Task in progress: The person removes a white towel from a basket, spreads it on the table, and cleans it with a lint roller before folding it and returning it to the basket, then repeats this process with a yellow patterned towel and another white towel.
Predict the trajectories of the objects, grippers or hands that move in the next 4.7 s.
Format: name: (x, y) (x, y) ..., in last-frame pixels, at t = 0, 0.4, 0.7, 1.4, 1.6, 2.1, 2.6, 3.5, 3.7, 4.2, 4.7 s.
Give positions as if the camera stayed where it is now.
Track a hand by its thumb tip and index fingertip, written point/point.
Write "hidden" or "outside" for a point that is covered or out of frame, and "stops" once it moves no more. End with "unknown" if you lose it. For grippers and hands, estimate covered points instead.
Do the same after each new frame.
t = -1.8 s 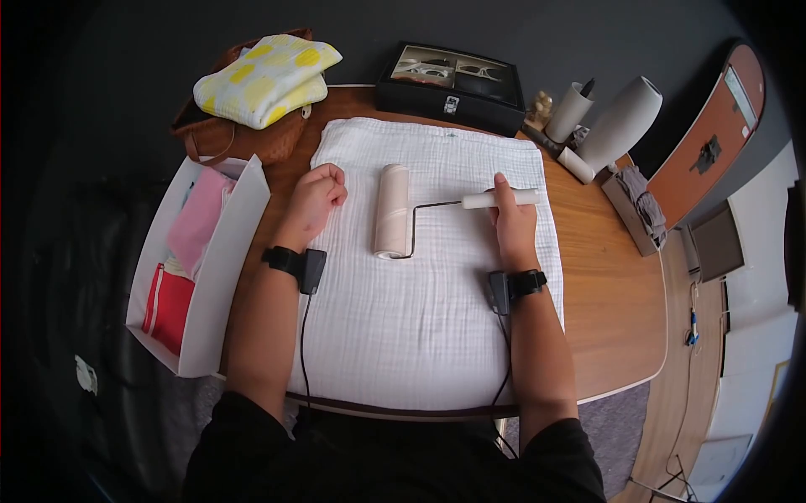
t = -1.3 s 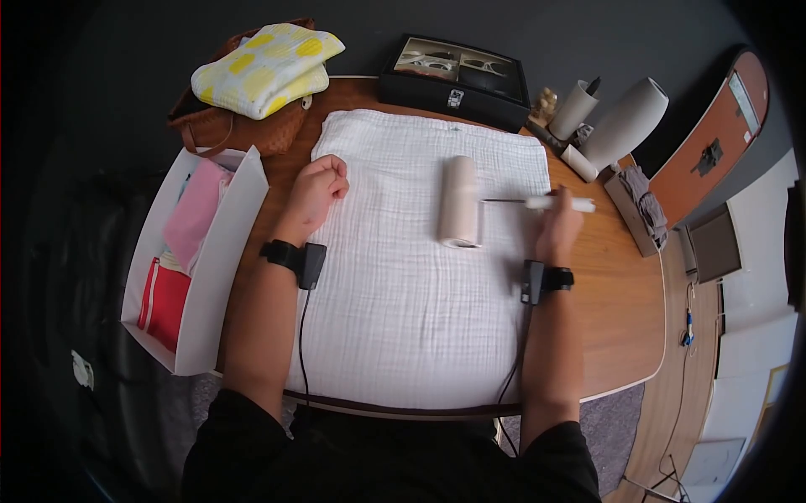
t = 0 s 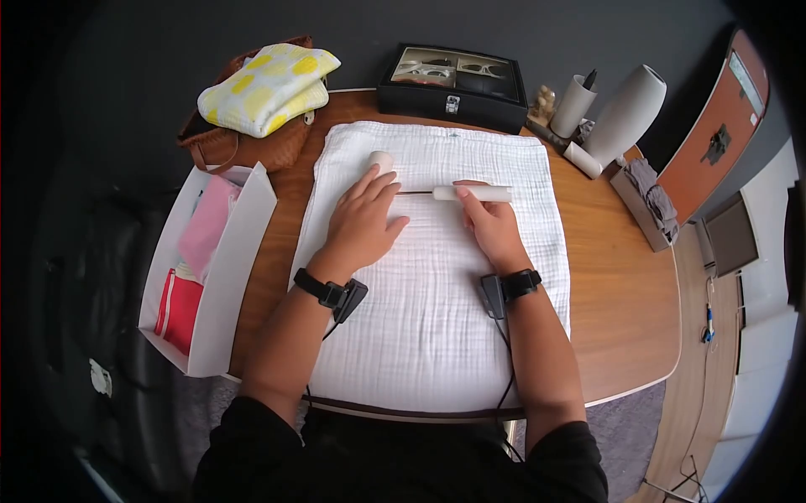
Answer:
white lint roller with wire handle: (398, 192) (371, 186) (401, 195) (386, 194) (362, 189) (376, 190) (412, 195) (492, 204) (412, 187) (391, 189) (365, 155)
left hand: (401, 220)/(396, 187) (360, 205)/(360, 185) (394, 218)/(397, 189) (383, 218)/(384, 183) (367, 210)/(369, 172) (383, 210)/(373, 168) (351, 197)/(339, 171) (347, 197)/(336, 169) (348, 197)/(337, 170) (346, 197)/(337, 169) (329, 192)/(320, 165)
right hand: (461, 190)/(457, 190) (465, 192)/(459, 185) (468, 195)/(458, 194) (465, 199)/(448, 199) (455, 201)/(440, 200) (464, 196)/(449, 196) (534, 182)/(523, 181) (593, 188)/(583, 193) (515, 177)/(506, 178) (474, 266)/(464, 242) (412, 252)/(404, 227)

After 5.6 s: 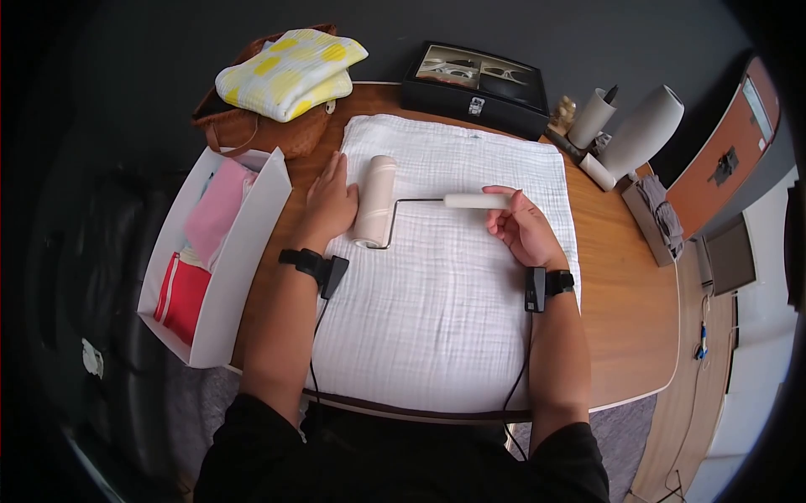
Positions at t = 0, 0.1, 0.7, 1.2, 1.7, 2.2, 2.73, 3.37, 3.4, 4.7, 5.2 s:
white lint roller with wire handle: (377, 201) (388, 201) (501, 207) (499, 257) (472, 290) (440, 300) (519, 237) (450, 261) (468, 249) (481, 200) (506, 204)
right hand: (519, 186)/(488, 194) (534, 182)/(503, 187) (556, 181)/(552, 200) (549, 185)/(547, 199) (522, 205)/(516, 212) (495, 226)/(490, 233) (588, 188)/(581, 195) (537, 193)/(528, 197) (555, 191)/(546, 196) (565, 184)/(561, 186) (595, 195)/(588, 197)

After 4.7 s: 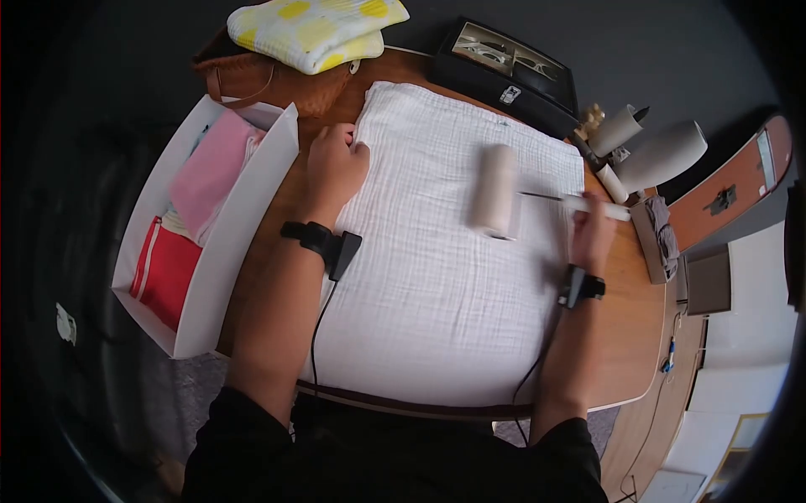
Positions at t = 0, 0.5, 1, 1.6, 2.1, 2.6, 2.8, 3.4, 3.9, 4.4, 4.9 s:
white lint roller with wire handle: (496, 190) (519, 198) (566, 217) (522, 192) (626, 279) (616, 265) (616, 256) stops
white muslin towel: (441, 239) (441, 239) (441, 239) (441, 239) (441, 239) (441, 239) (441, 239) (471, 251) (520, 334) (497, 251) (480, 235)
left hand: (360, 143)/(353, 130) (369, 146)/(356, 137) (372, 145)/(355, 136) (367, 142)/(355, 138) (375, 150)/(360, 140) (371, 197)/(359, 148) (367, 205)/(368, 158) (348, 220)/(367, 182) (215, 281)/(212, 252) (333, 91)/(324, 47) (401, 181)/(384, 144)
right hand: (591, 194)/(585, 194) (613, 209)/(606, 208) (642, 229)/(629, 230) (627, 217)/(618, 220) (661, 273)/(649, 276) (628, 288)/(622, 294) (590, 284)/(595, 265) (572, 279)/(582, 267) (687, 353)/(696, 348) (646, 216)/(656, 197) (516, 261)/(528, 228)

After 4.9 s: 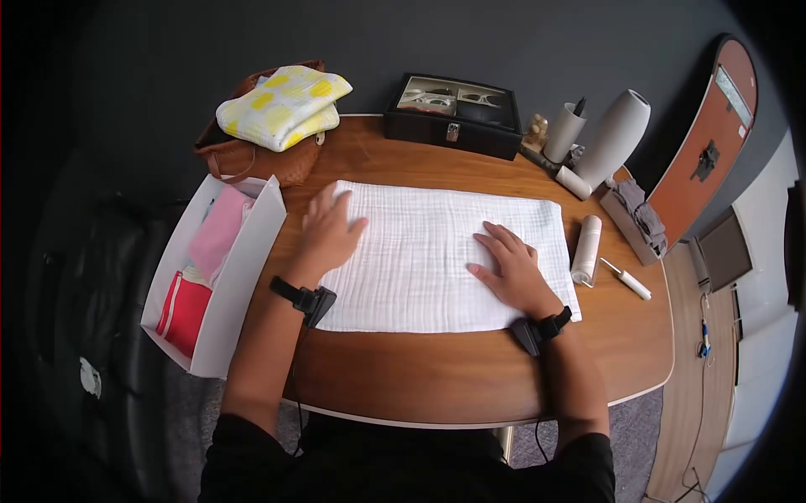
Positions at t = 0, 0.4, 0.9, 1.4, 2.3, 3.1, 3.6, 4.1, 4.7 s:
white muslin towel: (443, 258) (435, 260) (438, 262) (438, 254) (434, 256) (432, 251) (437, 245) (438, 239) (405, 207)
left hand: (362, 223)/(346, 196) (341, 212)/(328, 203) (341, 212)/(331, 211) (338, 182)/(329, 189) (320, 243)/(315, 243) (323, 198)/(322, 215) (344, 172)/(339, 178) (340, 164)/(338, 146) (149, 162)/(110, 101)
right hand: (474, 271)/(480, 240) (506, 242)/(516, 221) (538, 235)/(553, 215) (551, 238)/(560, 221) (547, 250)/(560, 219) (543, 231)/(552, 213) (539, 239)/(550, 205) (552, 241)/(555, 208) (681, 251)/(691, 238)

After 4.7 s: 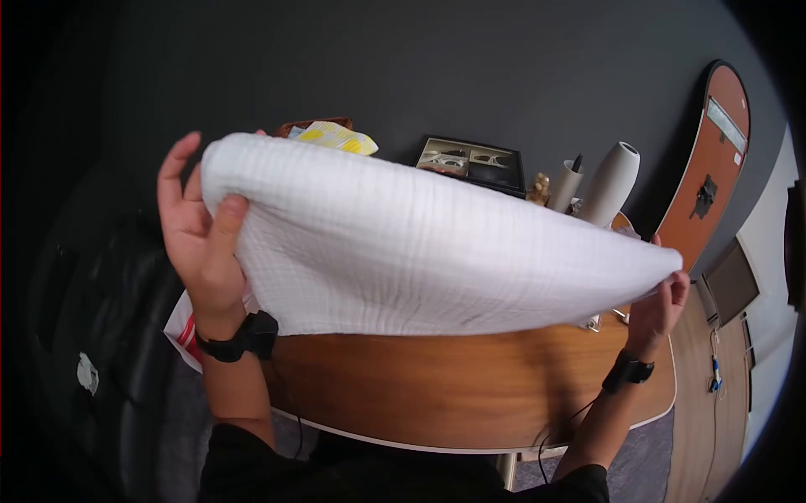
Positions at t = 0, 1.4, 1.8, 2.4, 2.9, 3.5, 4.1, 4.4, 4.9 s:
white lint roller with wire handle: (592, 322) (592, 322) (592, 322) (588, 297) (556, 293) (413, 254) (518, 260) (449, 269) (493, 211)
white muslin towel: (422, 245) (443, 294) stops
left hand: (243, 188)/(204, 132) (380, 262)/(378, 249) (354, 248)/(361, 238) (357, 257)/(363, 245) (363, 263)/(370, 253) (387, 274)/(383, 251) stops
right hand: (659, 279)/(668, 266) (575, 282)/(580, 271) (632, 317)/(643, 318) (637, 314)/(654, 324) (666, 278)/(684, 286) (471, 182)/(472, 178) (452, 243)/(453, 230) (451, 207)/(452, 201) (486, 210)/(486, 201)

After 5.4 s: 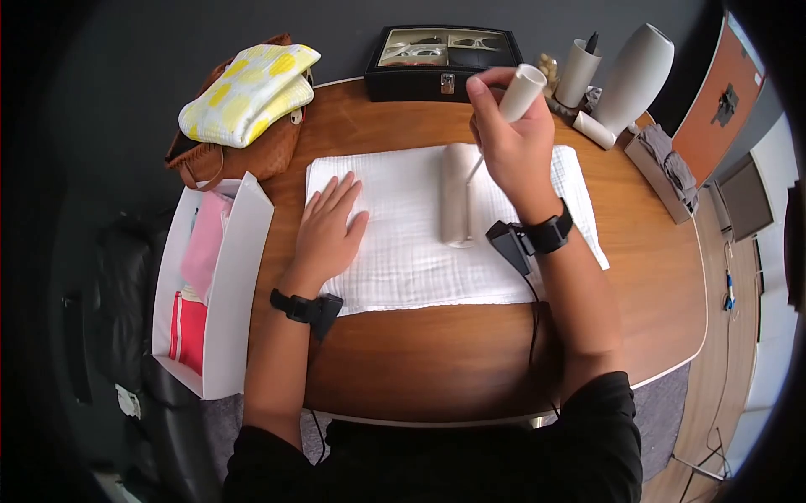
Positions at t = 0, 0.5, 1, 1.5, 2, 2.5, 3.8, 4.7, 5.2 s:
white lint roller with wire handle: (457, 194) (485, 116) (454, 222) (419, 253) (482, 133) (399, 275) (501, 209) (482, 237) (500, 213)
right hand: (474, 86)/(476, 87) (456, 112)/(457, 100) (445, 128)/(444, 124) (422, 144)/(411, 139) (459, 147)/(457, 145) (410, 156)/(394, 151) (481, 123)/(466, 116) (512, 106)/(485, 96) (550, 103)/(537, 90)

